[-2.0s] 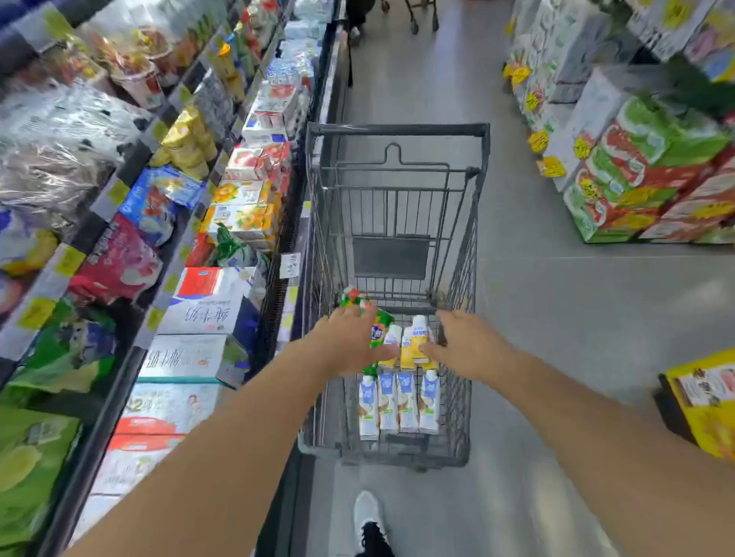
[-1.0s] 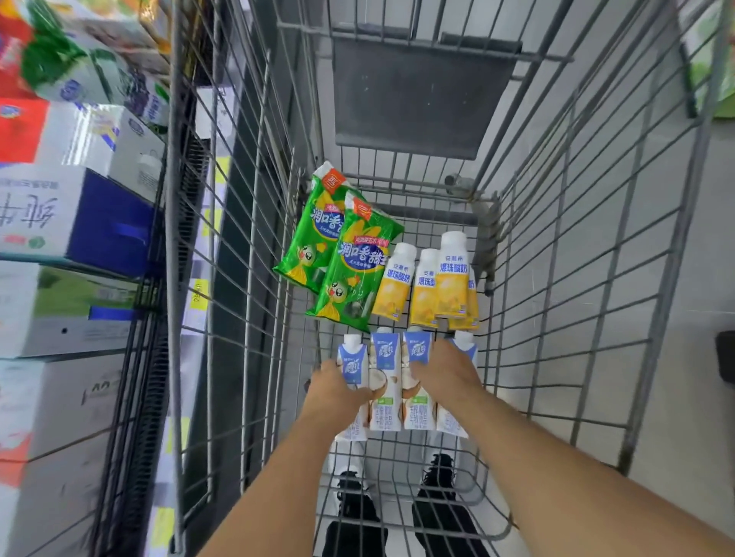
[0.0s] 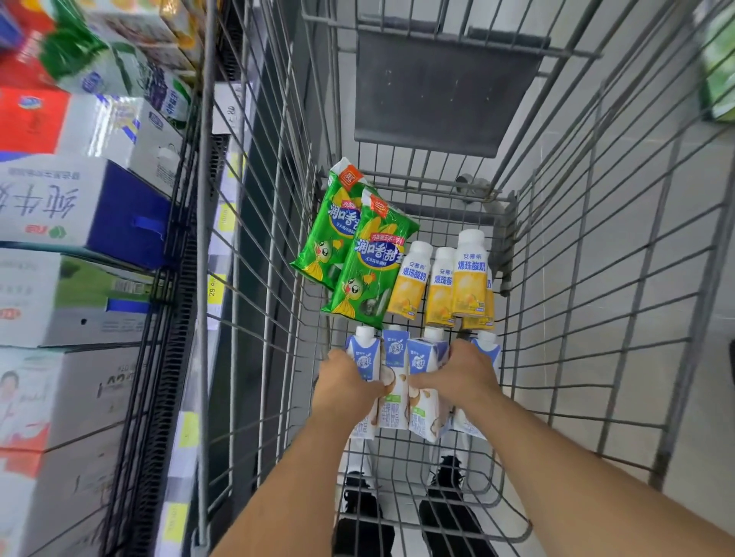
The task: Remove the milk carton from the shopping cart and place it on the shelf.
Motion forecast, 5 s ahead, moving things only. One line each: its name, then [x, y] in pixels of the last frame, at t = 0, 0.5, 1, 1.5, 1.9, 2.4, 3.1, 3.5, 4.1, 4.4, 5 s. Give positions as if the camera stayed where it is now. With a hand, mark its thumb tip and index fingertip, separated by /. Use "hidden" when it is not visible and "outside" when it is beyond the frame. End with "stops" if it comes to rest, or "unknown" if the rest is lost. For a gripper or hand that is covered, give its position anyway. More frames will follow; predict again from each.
blue and white milk carton: [365, 379] [334, 320] hidden hidden hidden hidden hidden hidden hidden hidden hidden
blue and white milk carton: [427, 385] [582, 280] hidden hidden hidden hidden hidden hidden hidden hidden hidden
left hand: [387, 381]/[354, 365] [373, 340]/[309, 279] unknown
right hand: [406, 379]/[435, 364] [499, 259]/[525, 242] unknown

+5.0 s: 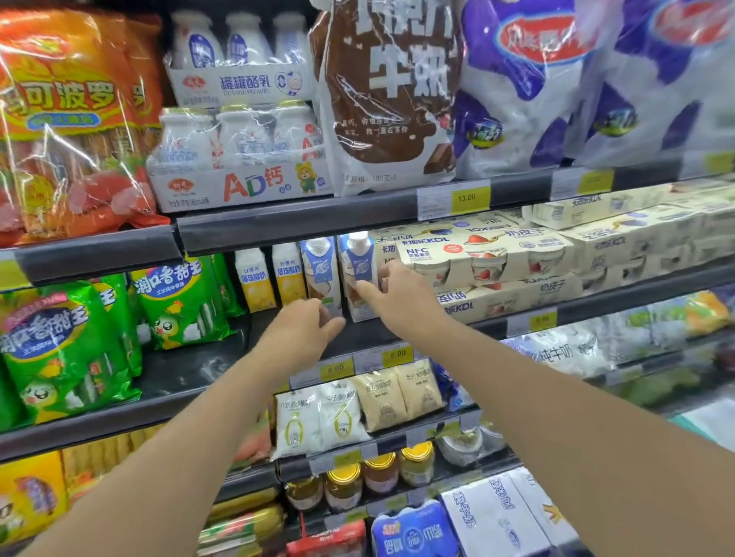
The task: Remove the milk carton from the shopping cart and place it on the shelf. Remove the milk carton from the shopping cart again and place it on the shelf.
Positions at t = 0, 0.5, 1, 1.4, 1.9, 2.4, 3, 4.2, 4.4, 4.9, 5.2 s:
blue and white milk carton: [358, 274] [350, 262] stops
left hand: [344, 318]/[331, 324] [706, 388]/[646, 345] outside outside outside outside outside outside outside outside outside
right hand: [358, 280]/[375, 280] outside outside outside outside outside outside outside outside outside outside

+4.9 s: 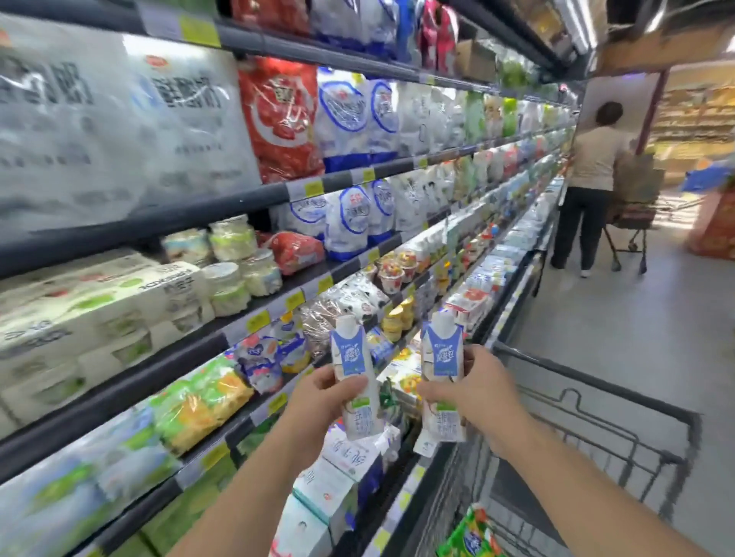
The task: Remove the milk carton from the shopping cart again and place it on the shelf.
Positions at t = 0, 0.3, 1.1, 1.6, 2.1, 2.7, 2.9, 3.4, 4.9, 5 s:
blue and white milk carton: [355, 378] [110, 477] hidden hidden hidden hidden hidden hidden hidden hidden
blue and white milk carton: [443, 377] [209, 441] hidden hidden hidden hidden hidden hidden hidden hidden
left hand: [364, 386]/[365, 378] [118, 495]/[101, 468] unknown
right hand: [412, 390]/[440, 361] [157, 485]/[211, 413] unknown

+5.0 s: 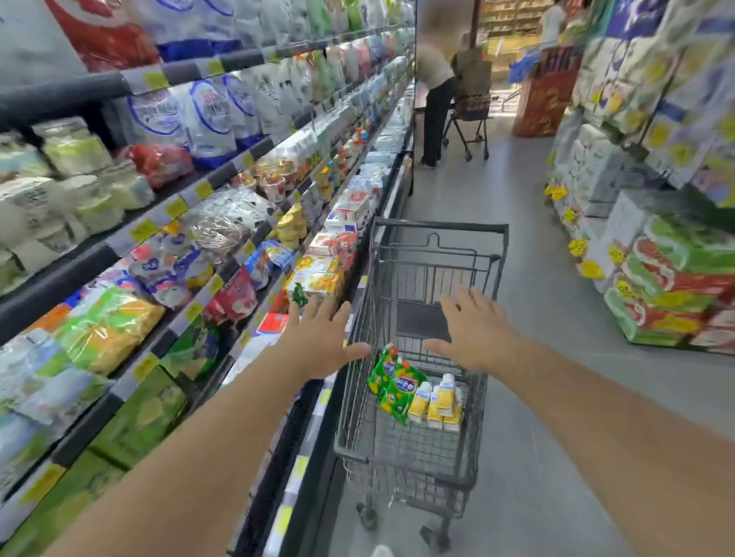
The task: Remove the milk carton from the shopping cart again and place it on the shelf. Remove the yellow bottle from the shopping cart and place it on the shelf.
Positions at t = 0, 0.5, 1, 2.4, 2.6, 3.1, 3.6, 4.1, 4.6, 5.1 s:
yellow bottle with white cap: [420, 401] [420, 401] [423, 396] [384, 334] [320, 301] outside hidden hidden hidden hidden
yellow bottle with white cap: [446, 395] [446, 395] [447, 391] [409, 323] [356, 286] outside hidden hidden hidden hidden
left hand: [368, 341]/[346, 298] [408, 358]/[393, 350] [422, 403]/[414, 403] [391, 337]/[384, 338] [330, 304]/[323, 305] outside unknown
right hand: [422, 337]/[444, 287] [443, 351]/[460, 357] [453, 387]/[461, 396] [399, 326]/[404, 328] [351, 294]/[355, 292] outside unknown

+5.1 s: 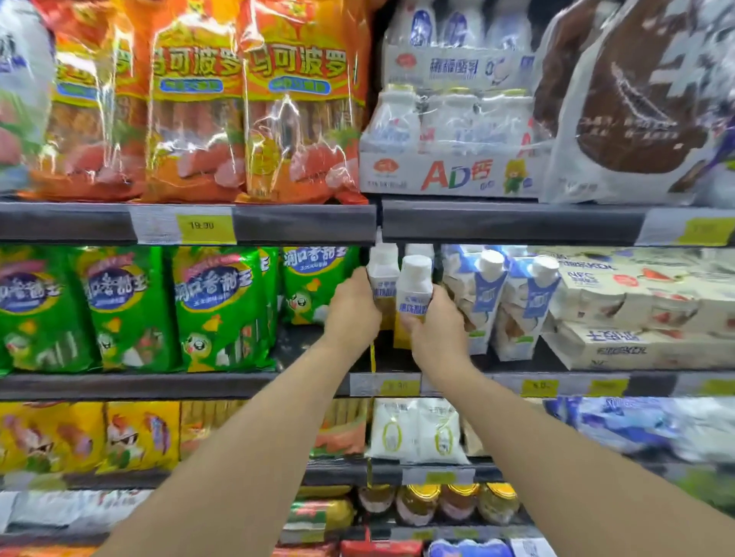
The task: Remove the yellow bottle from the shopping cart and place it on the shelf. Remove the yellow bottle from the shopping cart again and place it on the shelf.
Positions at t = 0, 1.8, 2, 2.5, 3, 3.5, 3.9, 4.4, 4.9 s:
yellow bottle with white cap: [412, 302] [419, 284] stops
left hand: [366, 301]/[368, 284] [384, 300]/[367, 280] [389, 313]/[369, 289] [391, 379]/[375, 318] outside/[720, 470] outside outside unknown
right hand: [403, 315]/[414, 298] [426, 279]/[439, 269] [417, 287]/[440, 270] [424, 355]/[451, 348] outside outside unknown

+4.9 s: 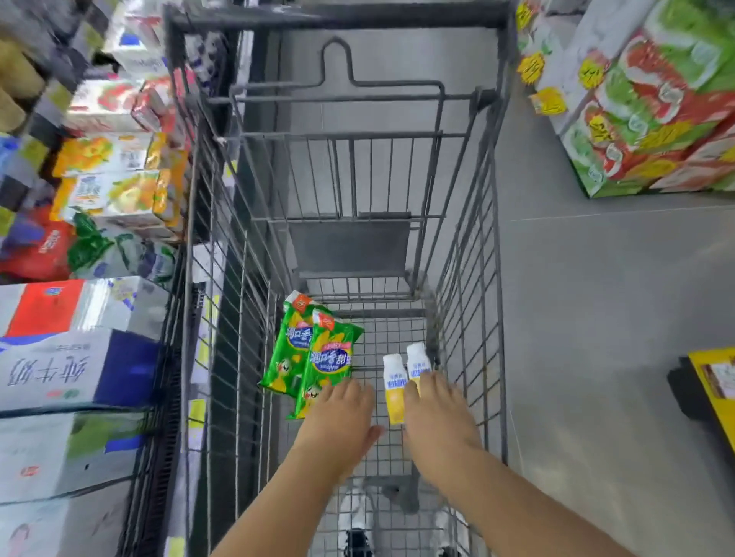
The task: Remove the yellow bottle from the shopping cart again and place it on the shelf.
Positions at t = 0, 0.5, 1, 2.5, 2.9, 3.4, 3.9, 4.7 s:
yellow bottle with white cap: [395, 388] [394, 385] [382, 405] hidden hidden hidden hidden hidden
yellow bottle with white cap: [420, 373] [417, 375] [408, 395] hidden hidden hidden hidden hidden
left hand: [384, 420]/[370, 377] [405, 388]/[393, 387] [400, 414]/[371, 403] unknown
right hand: [413, 425]/[412, 381] [407, 388]/[426, 370] [389, 397]/[416, 394] unknown

